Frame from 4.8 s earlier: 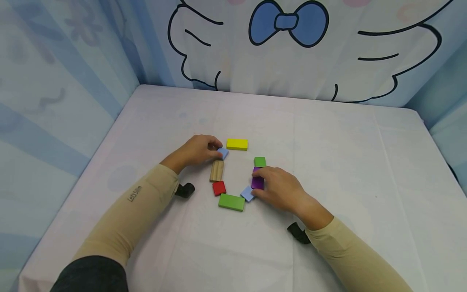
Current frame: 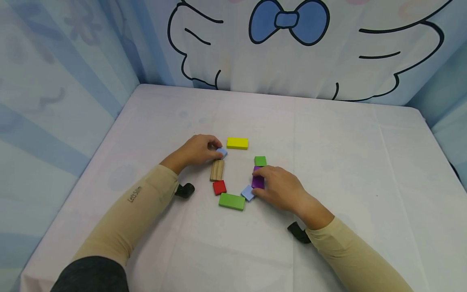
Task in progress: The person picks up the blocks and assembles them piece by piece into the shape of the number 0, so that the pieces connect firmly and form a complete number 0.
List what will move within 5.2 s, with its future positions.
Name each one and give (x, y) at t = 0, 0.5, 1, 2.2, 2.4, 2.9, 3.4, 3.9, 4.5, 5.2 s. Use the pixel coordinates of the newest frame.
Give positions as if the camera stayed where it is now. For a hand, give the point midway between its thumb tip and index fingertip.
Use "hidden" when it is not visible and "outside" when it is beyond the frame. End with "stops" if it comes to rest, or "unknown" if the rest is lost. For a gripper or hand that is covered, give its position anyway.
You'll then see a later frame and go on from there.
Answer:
left hand: (224, 152) (225, 152) (225, 152) (227, 152) (227, 152) (226, 152) (227, 153) (227, 153) (229, 142) (235, 141)

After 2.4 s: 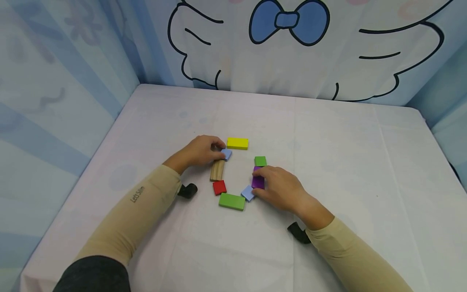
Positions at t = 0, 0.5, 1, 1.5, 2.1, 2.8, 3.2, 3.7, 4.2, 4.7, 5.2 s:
left hand: (227, 152) (226, 152) (227, 153) (227, 153) (229, 142) (235, 141) (235, 141) (235, 142) (234, 142) (237, 144) (240, 147)

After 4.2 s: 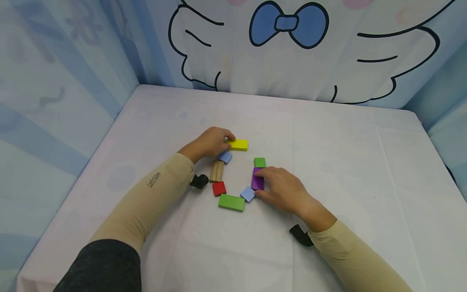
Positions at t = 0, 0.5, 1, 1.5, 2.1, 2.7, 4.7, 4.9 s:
yellow rectangular block: (238, 144) (241, 146) (243, 149) stops
left hand: (234, 143) (237, 145) (239, 148) stops

